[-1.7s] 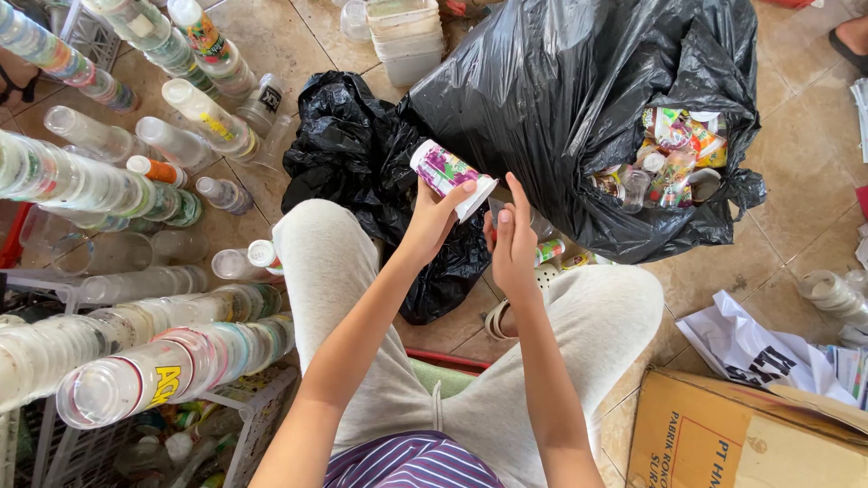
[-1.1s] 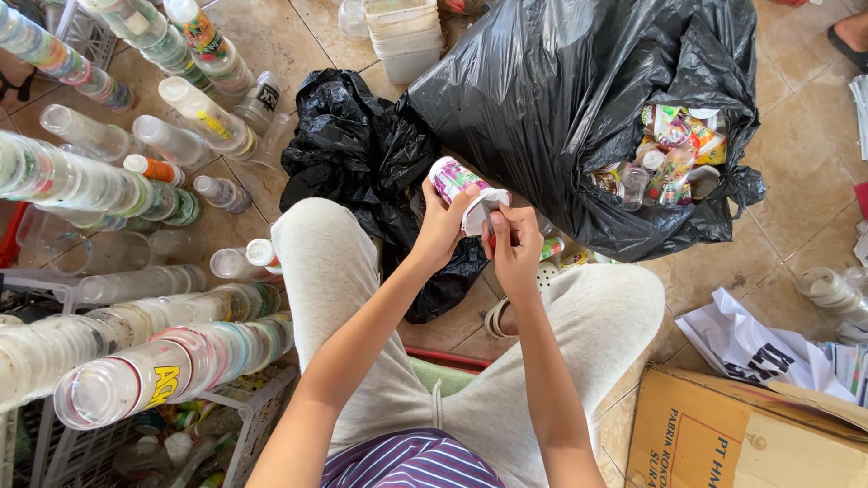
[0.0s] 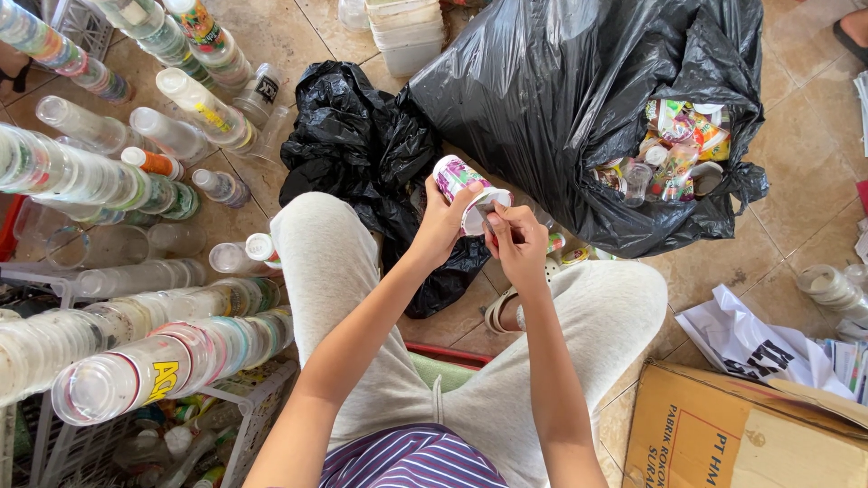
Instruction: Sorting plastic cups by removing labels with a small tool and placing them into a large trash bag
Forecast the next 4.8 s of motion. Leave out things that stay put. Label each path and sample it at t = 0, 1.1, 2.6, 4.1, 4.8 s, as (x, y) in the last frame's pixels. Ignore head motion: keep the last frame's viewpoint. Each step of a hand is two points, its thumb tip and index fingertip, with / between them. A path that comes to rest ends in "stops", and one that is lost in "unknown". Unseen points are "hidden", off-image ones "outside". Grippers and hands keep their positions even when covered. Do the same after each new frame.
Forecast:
white plastic cup with purple label: (469, 191) (439, 177) (439, 185) (468, 199) (484, 201)
red utility knife: (492, 235) (500, 228) (509, 259) (503, 238) (518, 244)
left hand: (478, 180)/(450, 170) (438, 169)/(443, 146) (462, 187)/(435, 147) (472, 216)/(501, 202) (483, 192)/(518, 203)
right hand: (494, 215)/(490, 211) (485, 210)/(484, 220) (519, 212)/(522, 223) (506, 217)/(498, 250) (495, 226)/(496, 254)

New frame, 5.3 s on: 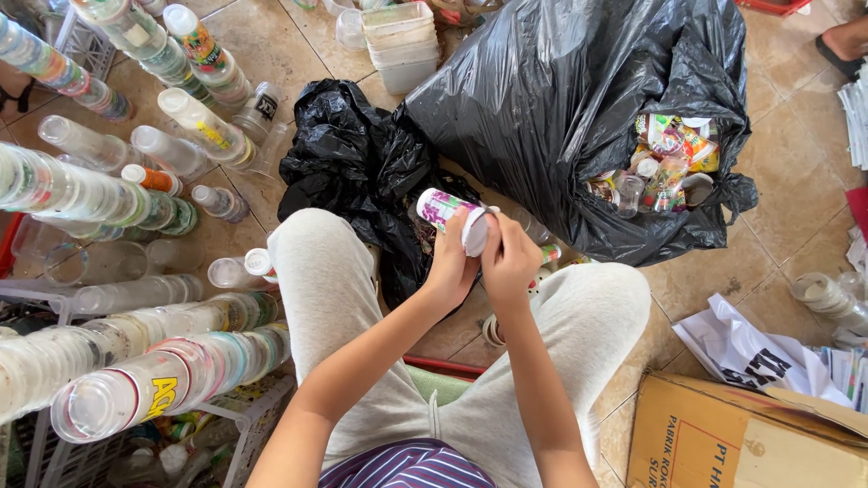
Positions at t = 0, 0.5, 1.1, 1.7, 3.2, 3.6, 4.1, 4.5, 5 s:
white plastic cup with purple label: (453, 218) (454, 220) (492, 203) (460, 210) (470, 233) (464, 230) (470, 230) (476, 242) (482, 249)
red utility knife: (522, 264) (520, 241) (531, 244) (529, 264) (528, 262) (532, 261) (523, 264) (526, 257) (525, 256)
left hand: (463, 209)/(464, 205) (459, 205)/(468, 208) (468, 198)/(458, 175) (465, 210)/(470, 180) (473, 233)/(481, 213) (471, 253)/(473, 208) (478, 253)/(480, 202) (481, 269)/(478, 215) (487, 283)/(491, 235)
right hand: (491, 216)/(489, 215) (504, 206)/(501, 210) (517, 208)/(531, 205) (498, 230)/(497, 245) (484, 249)/(510, 254) (501, 249)/(515, 256) (491, 246)/(505, 256) (508, 250)/(511, 256) (536, 245)/(514, 266)

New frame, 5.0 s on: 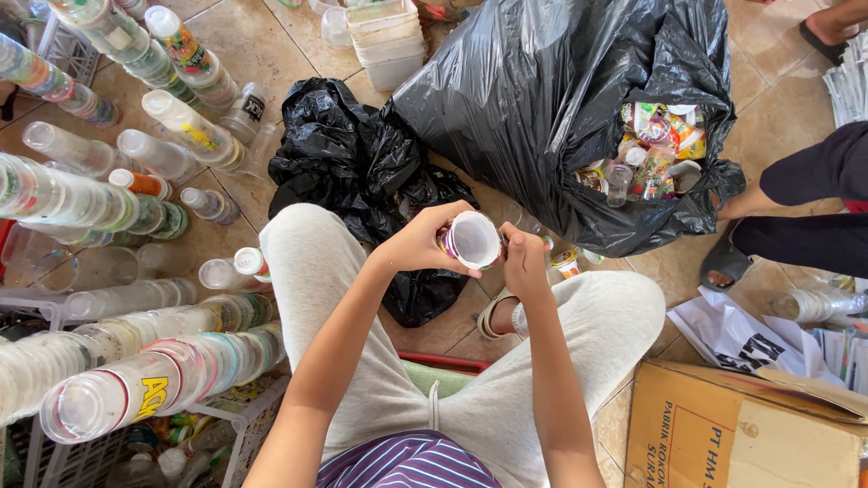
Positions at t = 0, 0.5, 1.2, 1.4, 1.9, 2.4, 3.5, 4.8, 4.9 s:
white plastic cup with purple label: (469, 240) (474, 230) (470, 229) (469, 230) (456, 220) (453, 209) (440, 208) (451, 206) (453, 209)
red utility knife: (513, 245) (513, 243) (489, 240) (482, 239) (465, 238) (478, 227) (445, 240) (491, 231) (491, 249)
left hand: (475, 274)/(478, 225) (488, 265)/(475, 202) (482, 258)/(474, 203) (482, 260)/(476, 205) (470, 251)/(454, 204) (470, 232)/(457, 182) (444, 193)/(431, 175) (460, 219)/(454, 182) (462, 221)/(456, 185)
right hand: (522, 233)/(502, 256) (526, 218)/(508, 250) (518, 221)/(504, 249) (516, 222)/(503, 247) (504, 226)/(493, 252) (517, 218)/(498, 251) (481, 227)/(465, 247) (509, 212)/(496, 229) (488, 221)/(484, 233)

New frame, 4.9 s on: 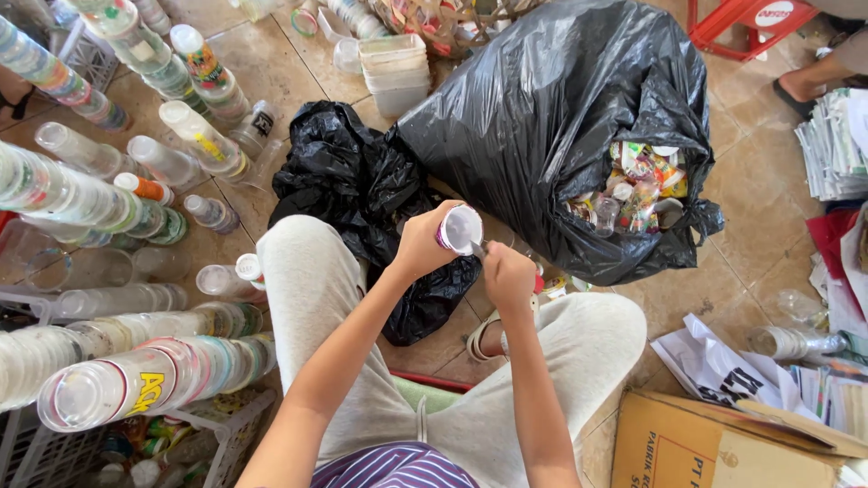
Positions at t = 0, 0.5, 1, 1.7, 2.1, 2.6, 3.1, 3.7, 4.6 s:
white plastic cup with purple label: (458, 230) (454, 239) (379, 232) (283, 259) (267, 251) (248, 240) (227, 228) stops
red utility knife: (505, 267) (524, 254) (528, 255) (462, 238) (456, 236) (481, 263) (427, 243) (421, 235) hidden
plastic cup with green and orange label: (527, 264) (527, 264) (527, 264) (527, 264) (527, 264) (527, 264) (527, 264) (506, 214) (453, 199)
left hand: (467, 243)/(464, 208) (462, 259)/(461, 218) (404, 254)/(366, 203) (307, 270)/(271, 252) (328, 236)/(305, 233) (315, 211)/(305, 188) (450, 231)/(458, 226) (438, 259)/(442, 255) (455, 256)/(451, 240)
right hand: (492, 245)/(486, 256) (532, 238)/(514, 256) (569, 225)/(541, 256) (514, 202)/(502, 235) (500, 198)/(489, 231) (491, 231)/(485, 247) (431, 257)/(438, 257) (491, 256)/(497, 250) (457, 255)/(458, 246)

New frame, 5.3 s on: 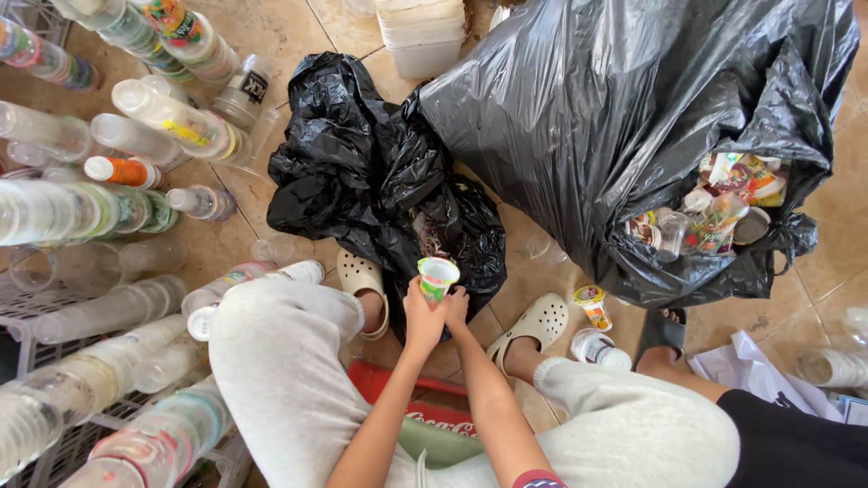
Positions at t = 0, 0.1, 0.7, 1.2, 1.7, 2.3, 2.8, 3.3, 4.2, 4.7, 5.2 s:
red utility knife: hidden hidden hidden outside (598, 430) (550, 323) (515, 327) (538, 343) (543, 358) (565, 338) (522, 340)
plastic cup with green and orange label: (435, 279) (437, 263) (344, 338) outside outside hidden hidden hidden hidden hidden hidden
left hand: (452, 300)/(429, 279) (452, 301)/(431, 278) (425, 282)/(395, 273) (444, 273)/(419, 262) (460, 283)/(431, 261) (479, 307)/(465, 241) (453, 278)/(446, 247) (470, 333)/(491, 289) (458, 354)/(477, 301) (465, 342)/(475, 275) (473, 297)/(465, 254)
right hand: (448, 292)/(458, 289) (446, 289)/(456, 286) (489, 286)/(493, 293) outside unknown

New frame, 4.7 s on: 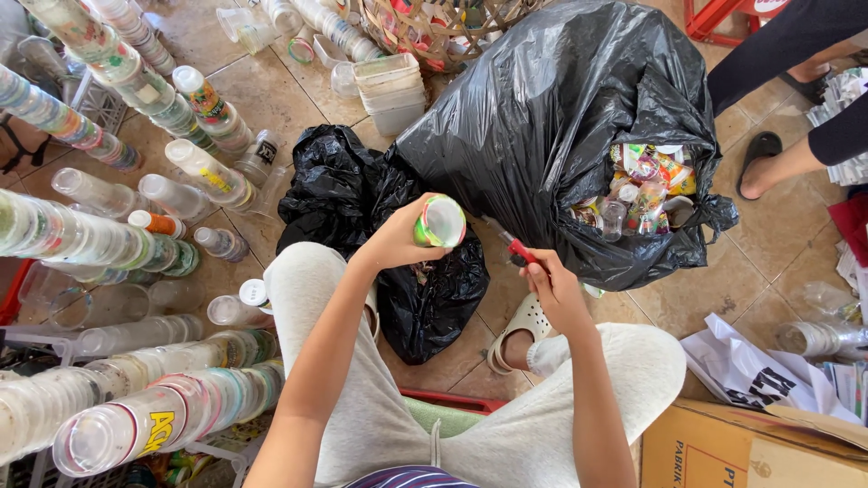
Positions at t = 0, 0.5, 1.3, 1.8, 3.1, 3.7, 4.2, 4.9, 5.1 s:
red utility knife: (521, 252) (492, 262) (516, 244) (520, 247) (482, 249) (473, 241) (472, 245) (485, 243) (492, 238)
plastic cup with green and orange label: (438, 224) (438, 221) (446, 248) (450, 252) (430, 229) (439, 232) (437, 231) (452, 235) (446, 235)
left hand: (446, 255)/(448, 206) (450, 229)/(438, 187) (438, 202)/(475, 220) (448, 203)/(472, 226) (452, 249)/(421, 198) (462, 243)/(424, 214) (457, 239)/(426, 212) (466, 249)/(453, 207) (454, 222)/(458, 216)
right hand: (532, 267)/(522, 260) (498, 253)/(487, 246) (486, 247)/(480, 214) (489, 245)/(478, 219) (476, 257)/(480, 213) (472, 248)/(481, 205) (476, 247)/(481, 208) (487, 238)/(483, 204) (498, 235)/(480, 221)

